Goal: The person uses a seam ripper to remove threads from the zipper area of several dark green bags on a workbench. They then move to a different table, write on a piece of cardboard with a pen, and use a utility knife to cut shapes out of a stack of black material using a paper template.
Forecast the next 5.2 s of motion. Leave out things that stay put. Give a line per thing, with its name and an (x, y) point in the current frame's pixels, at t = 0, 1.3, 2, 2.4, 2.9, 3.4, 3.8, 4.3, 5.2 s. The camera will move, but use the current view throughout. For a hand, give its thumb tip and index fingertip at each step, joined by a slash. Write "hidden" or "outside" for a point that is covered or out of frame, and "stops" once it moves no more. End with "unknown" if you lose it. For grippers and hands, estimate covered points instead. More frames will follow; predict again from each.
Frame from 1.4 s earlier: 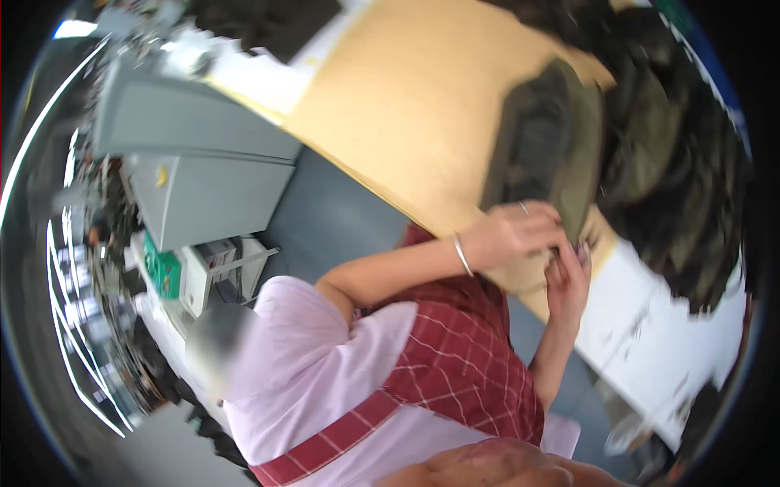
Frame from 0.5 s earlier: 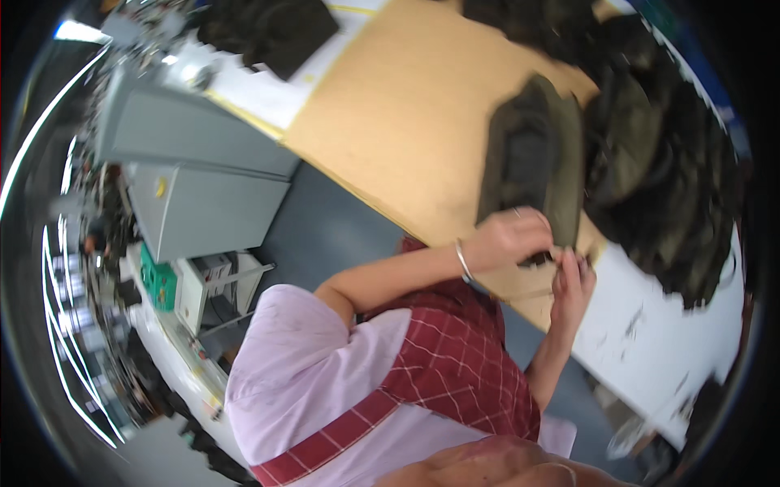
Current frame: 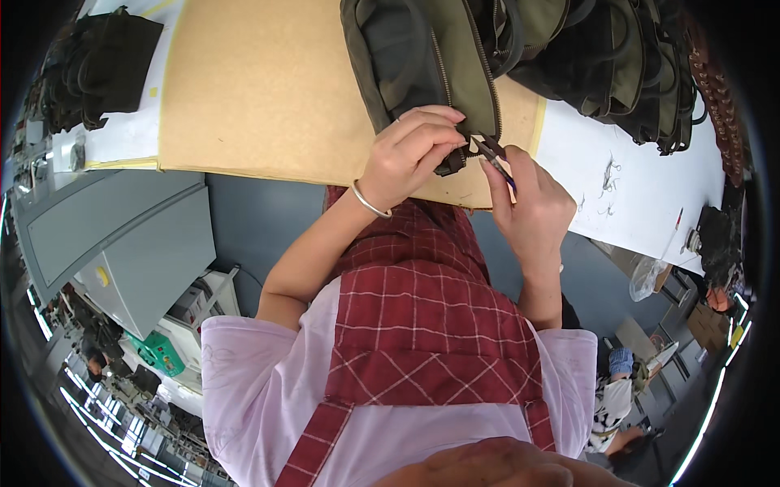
dark green zippered bag: (420, 67) (419, 67) outside outside stops
purple thread snips: (495, 159) (517, 131) (435, 41) (408, 230) (413, 198) (400, 143) hidden hidden hidden
left hand: (453, 139)/(456, 136) (379, 141)/(372, 138) (354, 15)/(355, 15) (379, 123)/(375, 122) (381, 252)/(379, 249) (324, 321)/(324, 320) (335, 324)/(335, 324) (335, 265)/(334, 264) (545, 179)/(546, 174)
right hand: (488, 163)/(506, 155) (472, 137)/(507, 134) (406, 32)/(436, 37) (407, 232)/(401, 224) (418, 207)/(414, 199) (399, 148)/(402, 136) (346, 137)/(351, 118) (509, 223)/(508, 218) (552, 176)/(569, 160)

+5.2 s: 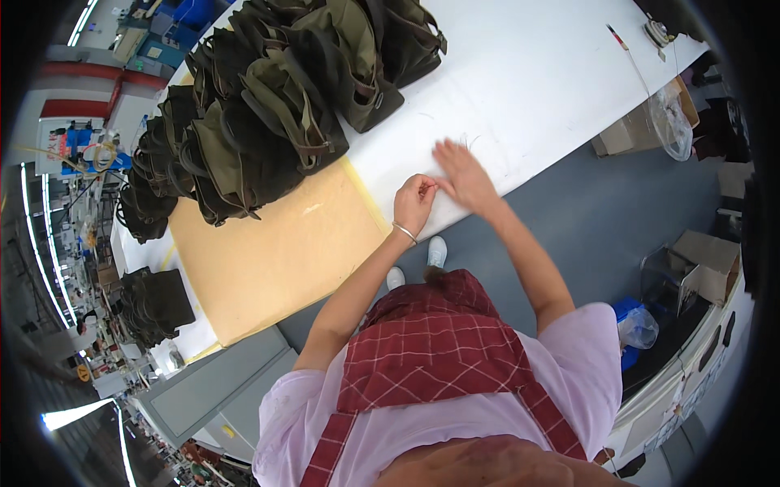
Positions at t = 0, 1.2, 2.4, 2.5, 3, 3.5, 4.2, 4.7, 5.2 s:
bunch of dark thread scraps: (463, 136) (624, 159) hidden hidden hidden hidden hidden hidden hidden
left hand: (434, 188)/(431, 184) (604, 158)/(598, 155) (716, 260)/(717, 263) (717, 260)/(718, 264) (712, 291)/(715, 296) (718, 329)/(716, 331) (721, 326)/(720, 327) (723, 329)/(721, 330) (721, 337)/(721, 341)
right hand: (437, 179)/(437, 152) (611, 168)/(613, 164) unknown

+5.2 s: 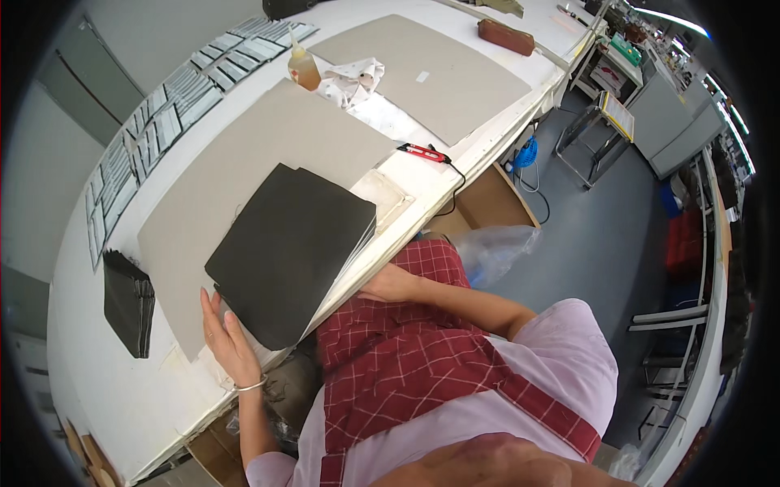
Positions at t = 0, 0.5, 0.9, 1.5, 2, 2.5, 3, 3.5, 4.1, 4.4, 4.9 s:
black and clear pen: hidden hidden (364, 301) (430, 225) (423, 202) (461, 206) (386, 285) (356, 305) (398, 237) (385, 238) (393, 246)
large grey cardboard sheet: (262, 164) (262, 164) (262, 164) (262, 164) (201, 226) (211, 225) (182, 304) (182, 285) (195, 324) stops
large stack of black material pieces: (290, 253) (290, 253) (290, 253) (290, 253) (290, 253) (304, 258) (264, 243) (274, 237) (283, 268) stops
left hand: (225, 312)/(202, 289) (222, 312)/(200, 295) (241, 350)/(217, 334) (249, 370)/(206, 359) (260, 374)/(207, 364) (252, 378)/(234, 367) (193, 373)/(174, 358) (205, 359)/(186, 338) (294, 352)/(292, 337) (332, 332)/(330, 314) (336, 333)/(333, 315)
right hand: (362, 298)/(348, 281) (351, 289)/(332, 273) (386, 306)/(373, 293) (403, 212)/(410, 190) (401, 195)/(399, 174) (439, 205)/(436, 182) (378, 299)/(379, 300) (351, 306)/(352, 309) (384, 239)/(378, 239) (358, 256)/(360, 253) (360, 269)/(370, 265)

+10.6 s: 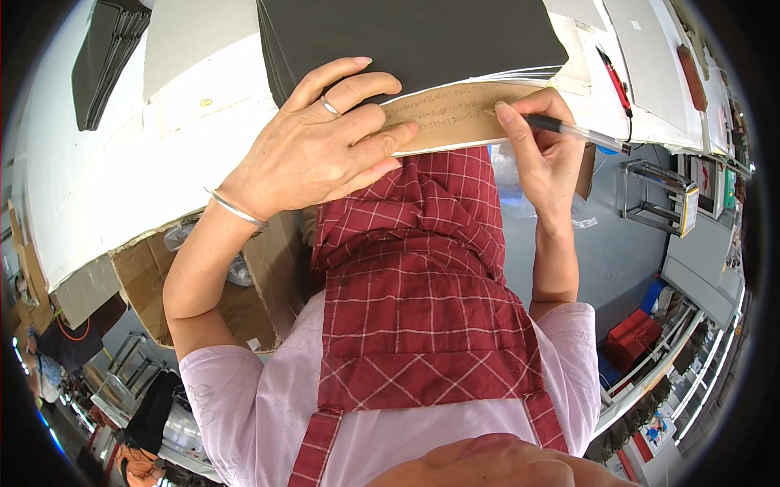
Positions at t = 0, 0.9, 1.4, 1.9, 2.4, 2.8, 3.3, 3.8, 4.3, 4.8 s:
black and clear pen: (557, 125) (561, 123) (564, 124) (584, 146) (564, 208) (567, 114) (563, 112) (586, 120) (581, 179) (604, 155)
large grey cardboard sheet: (205, 43) (205, 43) (205, 43) (205, 43) (205, 43) (199, 36) (203, 44) (202, 39) (219, 50) (242, 38)
large stack of black material pieces: (408, 37) (408, 37) (408, 37) (408, 37) (408, 37) (389, 19) (390, 30) (397, 32) (413, 77) (412, 57)
right hand: (498, 111)/(508, 120) (499, 109)/(511, 120) (502, 105)/(515, 117) (559, 128)/(561, 130) (562, 159)/(580, 165) (557, 86)/(576, 71) (551, 80)/(571, 63) (576, 78)/(587, 64) (578, 134)/(593, 115) (593, 141)/(609, 105)

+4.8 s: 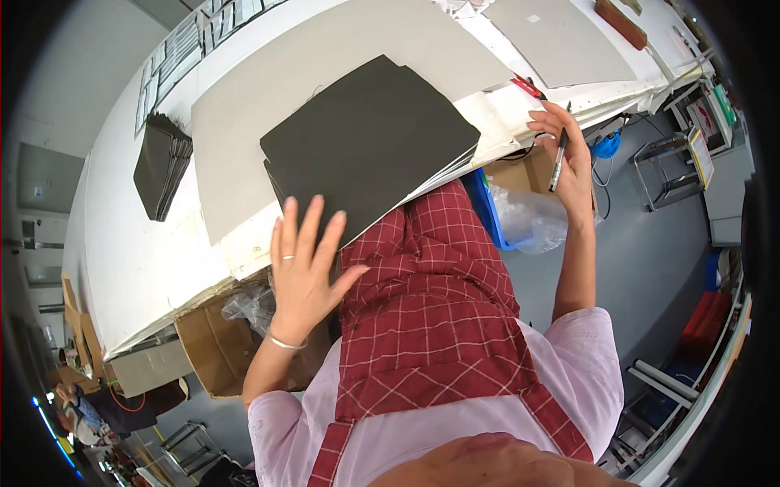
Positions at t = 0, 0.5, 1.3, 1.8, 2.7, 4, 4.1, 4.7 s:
black and clear pen: (561, 152) (425, 204) hidden hidden hidden hidden hidden hidden
large stack of black material pieces: (366, 146) (366, 146) (366, 146) (366, 146) (317, 143) (336, 187) stops
red thread snips: (528, 86) (528, 86) (528, 86) (528, 86) (537, 81) (420, 147) (431, 145) (401, 80)
left hand: (351, 259)/(331, 209) (333, 200)/(341, 158) (335, 195)/(344, 154) (323, 211)/(344, 165) (213, 130)/(215, 122) (392, 123)/(391, 113) (393, 123)/(390, 114) (398, 137)/(393, 127)
right hand: (546, 145)/(544, 105) (446, 215)/(426, 200) (391, 185)/(387, 176) (425, 175)/(428, 169) (529, 75)/(530, 63) (412, 164)/(433, 155) (418, 160)/(434, 149) (401, 104)/(405, 108)

